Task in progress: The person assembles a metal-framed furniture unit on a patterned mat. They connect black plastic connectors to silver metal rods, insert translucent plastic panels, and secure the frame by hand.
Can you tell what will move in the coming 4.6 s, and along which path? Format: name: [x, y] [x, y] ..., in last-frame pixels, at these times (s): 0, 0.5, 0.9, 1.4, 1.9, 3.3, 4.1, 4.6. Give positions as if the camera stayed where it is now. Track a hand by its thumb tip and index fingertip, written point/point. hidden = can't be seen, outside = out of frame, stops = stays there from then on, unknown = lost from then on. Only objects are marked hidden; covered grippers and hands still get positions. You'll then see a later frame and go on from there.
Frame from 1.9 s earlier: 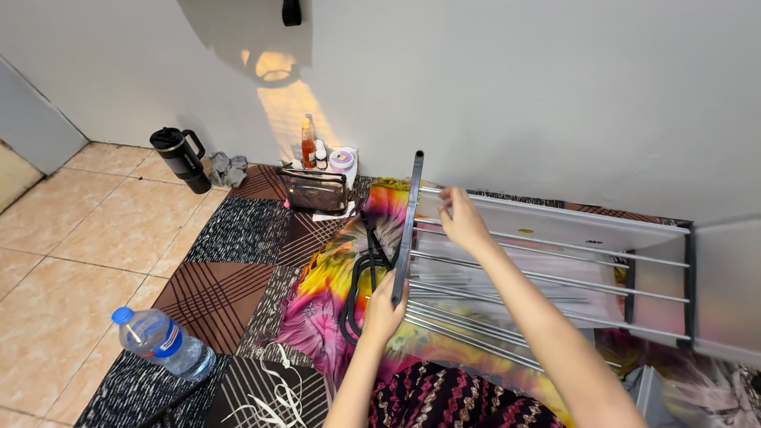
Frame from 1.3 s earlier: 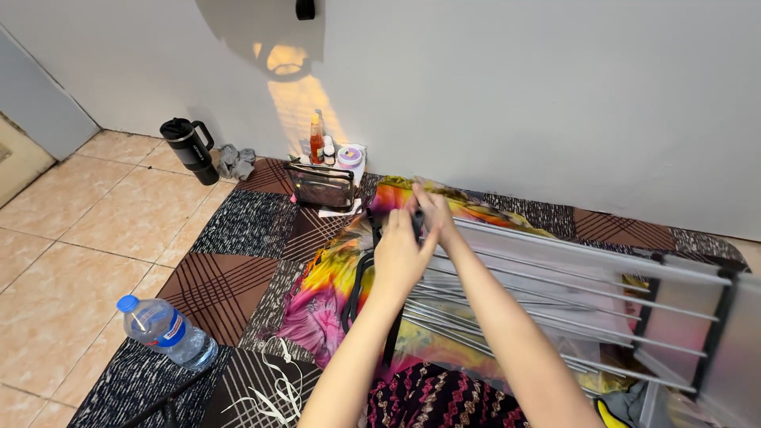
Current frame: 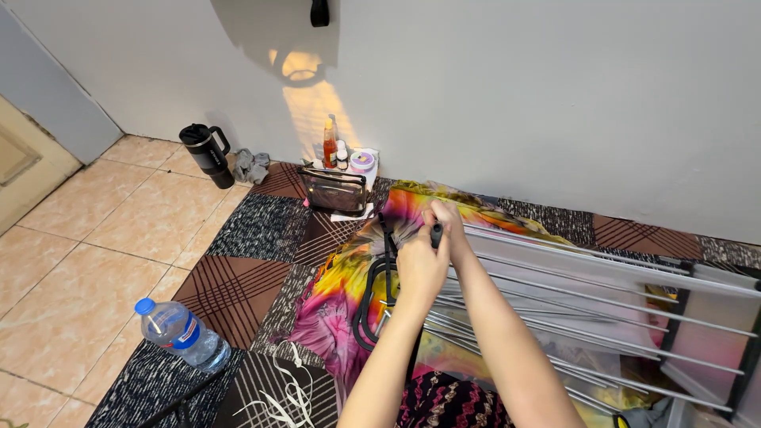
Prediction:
black plastic connector bar: [426, 291] [419, 286] [410, 298] [415, 276] [430, 229] [484, 187] [487, 215] [487, 234]
metal rod rack frame: [577, 315] [579, 318] [586, 316] [581, 319] [583, 285] [634, 270] [611, 247] [617, 251]
translucent plastic side panel: [751, 386] [751, 388] [756, 395] hidden hidden outside [741, 189] outside
left hand: [449, 227]/[432, 225] [443, 221]/[426, 223] [417, 222]/[412, 233] [427, 296]/[405, 304] [426, 233]/[430, 238] [494, 282]/[496, 254] [536, 284]/[504, 249] [539, 282]/[541, 238]
right hand: [429, 206]/[436, 225] [432, 187]/[434, 204] [437, 190]/[433, 203] [441, 186]/[446, 214] [464, 180]/[460, 179] [491, 249]/[500, 238] [513, 252]/[540, 247] [533, 275]/[556, 269]

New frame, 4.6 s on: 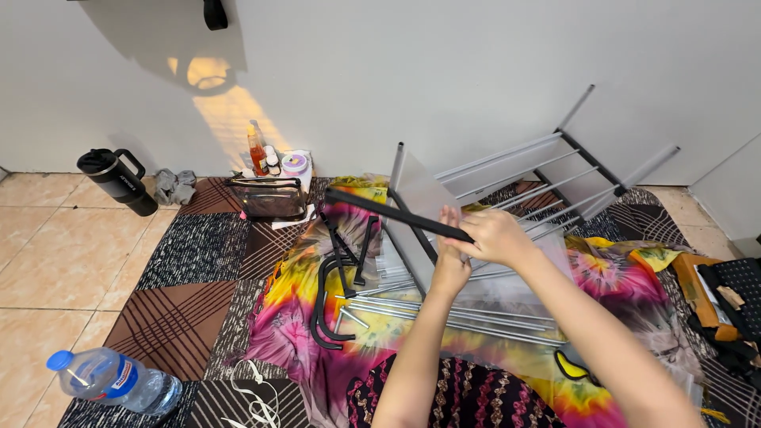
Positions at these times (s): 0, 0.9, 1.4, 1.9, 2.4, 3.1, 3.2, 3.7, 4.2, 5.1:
black plastic connector bar: [402, 215] [459, 303] [510, 296] [471, 180] [468, 177] [444, 291] [486, 283] [487, 186] [411, 176] [539, 179]
metal rod rack frame: [517, 208] [510, 203] [512, 207] [514, 207] [512, 203] [505, 206] [504, 202] [508, 208] [507, 202] [499, 204]
translucent plastic side panel: [616, 140] [606, 136] [607, 139] [610, 137] [609, 132] [601, 133] [601, 128] [606, 139] [607, 134] [602, 130]
left hand: [461, 250]/[454, 209] [449, 225]/[434, 195] [445, 239]/[442, 196] [444, 240]/[442, 196] [452, 242]/[421, 207] [443, 225]/[414, 205] [439, 233]/[412, 202] [452, 244]/[427, 210] [453, 243]/[427, 209] [437, 239]/[412, 210]
right hand: [448, 245]/[467, 235] [439, 226]/[437, 240] [468, 263]/[468, 229] [474, 196]/[461, 181] [453, 199]/[481, 168] [445, 271]/[438, 252] [463, 262]/[461, 249] [492, 188]/[478, 187] [423, 194]/[414, 176] [545, 209]/[534, 187]

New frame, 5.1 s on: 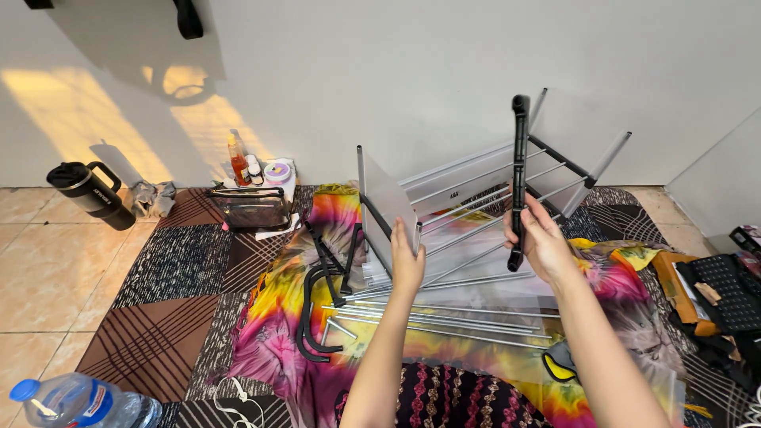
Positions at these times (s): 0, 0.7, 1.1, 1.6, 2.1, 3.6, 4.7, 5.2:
black plastic connector bar: [518, 183] [447, 217] [433, 186] [386, 233] [440, 218] [309, 300] [320, 296] [320, 296]
metal rod rack frame: [482, 208] [477, 208] [477, 208] [477, 208] [477, 208] [462, 199] [486, 207] [490, 239]
translucent plastic side panel: [575, 134] [564, 136] [564, 136] [564, 136] [564, 136] [495, 129] [595, 142] [641, 213]
left hand: [423, 245]/[397, 216] [410, 171]/[429, 180] [425, 226]/[420, 190] [278, 220]/[272, 191] [324, 230]/[331, 195] [319, 315]/[304, 309] [411, 243]/[397, 208] [366, 244]/[348, 217]
right hand: [525, 211]/[514, 191] [480, 264]/[487, 250] [438, 260]/[435, 236] [461, 237]/[465, 217] [572, 188]/[533, 172] [401, 268]/[393, 267] [486, 237]/[474, 230] [453, 270]/[445, 257]

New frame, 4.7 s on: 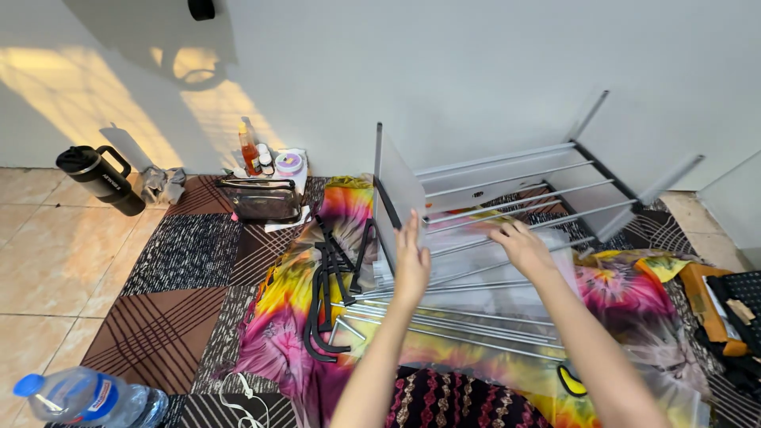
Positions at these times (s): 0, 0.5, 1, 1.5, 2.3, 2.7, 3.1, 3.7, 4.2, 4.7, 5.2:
metal rod rack frame: [505, 214] [508, 249] [525, 260] [517, 233] [469, 223] [471, 221] [470, 224] [469, 229] [470, 231] [474, 238] [480, 243]
translucent plastic side panel: [636, 151] [686, 236] [716, 248] [692, 205] [625, 194] [626, 198] [627, 201] [635, 210] [637, 214] [651, 228] [663, 235]
left hand: [424, 251]/[411, 214] [376, 250]/[357, 221] [474, 298]/[454, 281] [479, 249]/[451, 251] [429, 253]/[404, 254] [433, 253]/[401, 254] [433, 255]/[399, 253] [416, 226]/[397, 248] [416, 232]/[397, 253] [405, 243]/[394, 255] [410, 252]/[400, 267]
right hand: [504, 246]/[492, 238] [467, 281]/[459, 266] [550, 297]/[572, 308] [560, 234]/[575, 258] [496, 242]/[509, 255] [497, 246]/[508, 259] [496, 261]/[506, 262] [486, 269]/[507, 271] [486, 271]/[508, 274] [496, 281]/[511, 283] [503, 287]/[516, 291]

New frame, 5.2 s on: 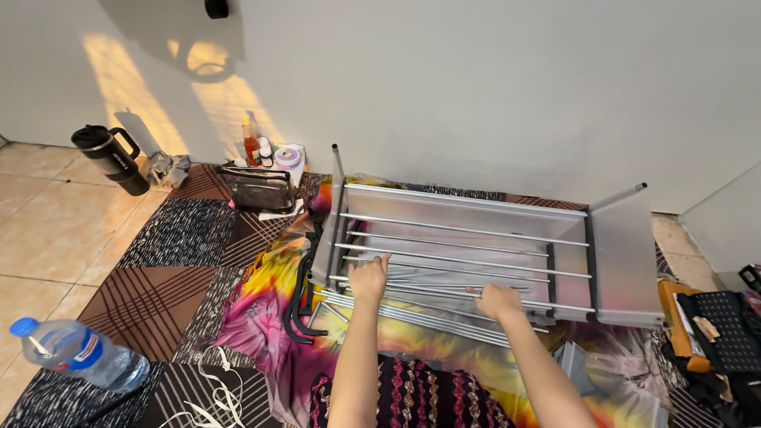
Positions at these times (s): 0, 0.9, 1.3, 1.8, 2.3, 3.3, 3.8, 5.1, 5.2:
metal rod rack frame: [458, 254] [452, 251] [452, 248] [444, 242] [450, 241] [452, 242] [450, 243] [433, 254] [433, 254]
translucent plastic side panel: [625, 258] [617, 251] [615, 253] [612, 241] [618, 246] [621, 239] [626, 239] [636, 223] [635, 224]
left hand: [387, 255]/[377, 269] [389, 253]/[377, 258] [415, 248]/[399, 226] [413, 247]/[394, 237] [418, 251]/[398, 241] [418, 250]/[397, 240] [417, 249]/[397, 240] [637, 302]/[606, 247] [679, 302]/[620, 243]
right hand: [474, 297]/[487, 303] [469, 287]/[484, 300] [469, 287]/[483, 297] [467, 293]/[476, 287] [624, 236]/[645, 234] [650, 233]/[647, 231] [652, 234]/[647, 232] [626, 288]/[628, 280] [615, 292]/[634, 279]

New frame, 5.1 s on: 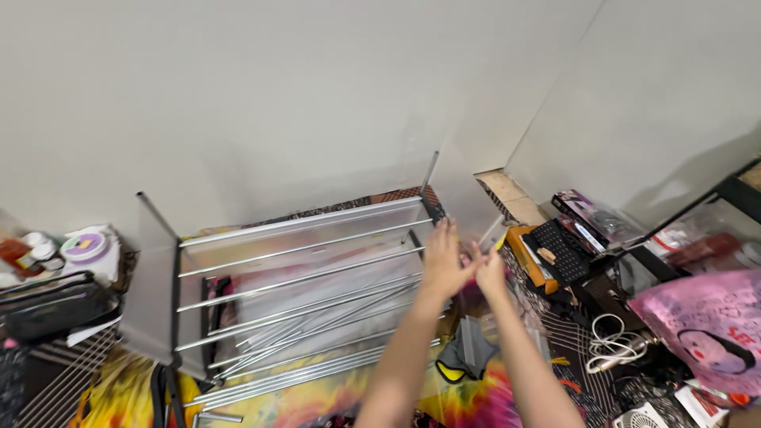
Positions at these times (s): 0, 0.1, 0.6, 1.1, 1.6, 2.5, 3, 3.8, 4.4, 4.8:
translucent plastic side panel: [464, 190] [464, 192] [466, 195] [470, 195] [483, 216] [474, 209] [482, 204] [484, 203] [486, 175] [433, 182]
left hand: [484, 260]/[448, 221] [509, 248]/[457, 214] [491, 250]/[466, 235] [501, 249]/[473, 227] [427, 191]/[439, 193] [443, 196]/[441, 192] [447, 192]/[446, 190] [446, 178]/[447, 176] [452, 176]/[459, 175] [404, 174]/[411, 175]
right hand: [476, 246]/[476, 237] [470, 253]/[479, 235] [490, 248]/[472, 237] [471, 257]/[466, 247] [476, 279]/[473, 273] [494, 277]/[486, 264] [498, 263]/[494, 260] [498, 263]/[488, 267] [496, 259]/[484, 261] [491, 213]/[481, 219]

